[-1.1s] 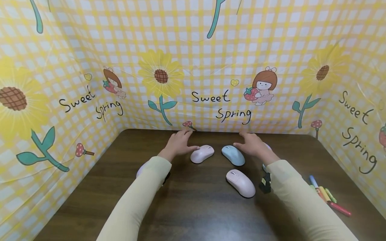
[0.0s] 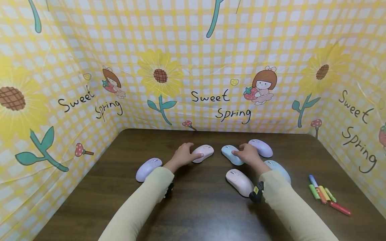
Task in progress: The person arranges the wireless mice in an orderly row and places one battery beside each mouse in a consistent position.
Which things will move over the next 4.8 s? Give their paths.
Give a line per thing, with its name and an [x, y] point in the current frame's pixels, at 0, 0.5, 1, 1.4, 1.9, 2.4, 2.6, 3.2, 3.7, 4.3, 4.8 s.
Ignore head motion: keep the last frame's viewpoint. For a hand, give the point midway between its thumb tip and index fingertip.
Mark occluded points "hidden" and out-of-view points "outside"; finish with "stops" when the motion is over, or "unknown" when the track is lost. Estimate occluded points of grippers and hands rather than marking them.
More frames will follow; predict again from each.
pink wireless mouse: [202, 153] [202, 153] [203, 152] [203, 152] [203, 152] [199, 145] [195, 141] [184, 136] [179, 136] [177, 138] [176, 139]
left hand: [192, 149] [192, 151] [193, 154] [193, 155] [193, 155] [190, 149] [186, 144] [176, 140] [173, 139] [170, 141] [169, 143]

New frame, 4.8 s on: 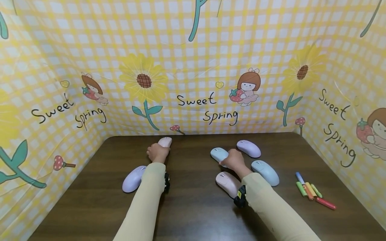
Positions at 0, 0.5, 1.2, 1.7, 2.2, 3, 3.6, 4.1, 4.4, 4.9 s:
light blue wireless mouse: [220, 155] [220, 156] [219, 153] [216, 146] [212, 145] [209, 143] [206, 144] stops
right hand: [217, 158] [216, 161] [216, 158] [211, 152] [205, 149] [201, 146] [199, 148] stops

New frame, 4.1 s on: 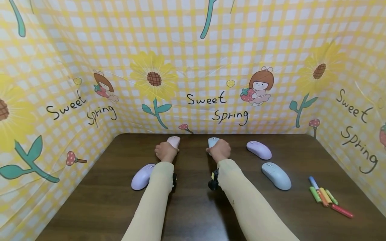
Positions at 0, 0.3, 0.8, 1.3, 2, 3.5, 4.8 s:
right hand: [206, 148] [206, 147] [206, 147] [205, 146] [211, 140] [243, 136] [255, 153]

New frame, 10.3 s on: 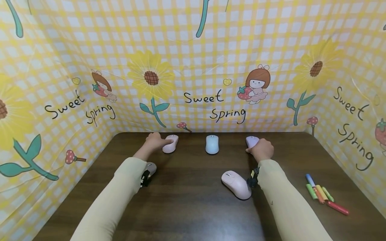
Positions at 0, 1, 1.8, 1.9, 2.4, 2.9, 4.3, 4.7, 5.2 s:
lavender wireless mouse: [150, 169] [150, 169] [143, 174] [143, 174] [143, 174] [143, 173] [156, 170] [158, 170] [159, 168]
left hand: [161, 139] [143, 153] [136, 170] [136, 172] [136, 176] [135, 175] [149, 171] [151, 170] [153, 169]

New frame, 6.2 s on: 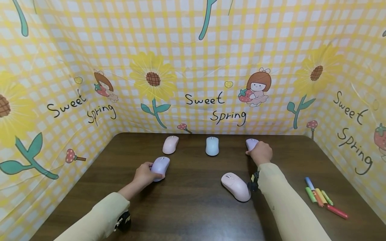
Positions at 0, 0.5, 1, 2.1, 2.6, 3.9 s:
right hand: [245, 150] [245, 151] [246, 148] [239, 151] [233, 160] [231, 187]

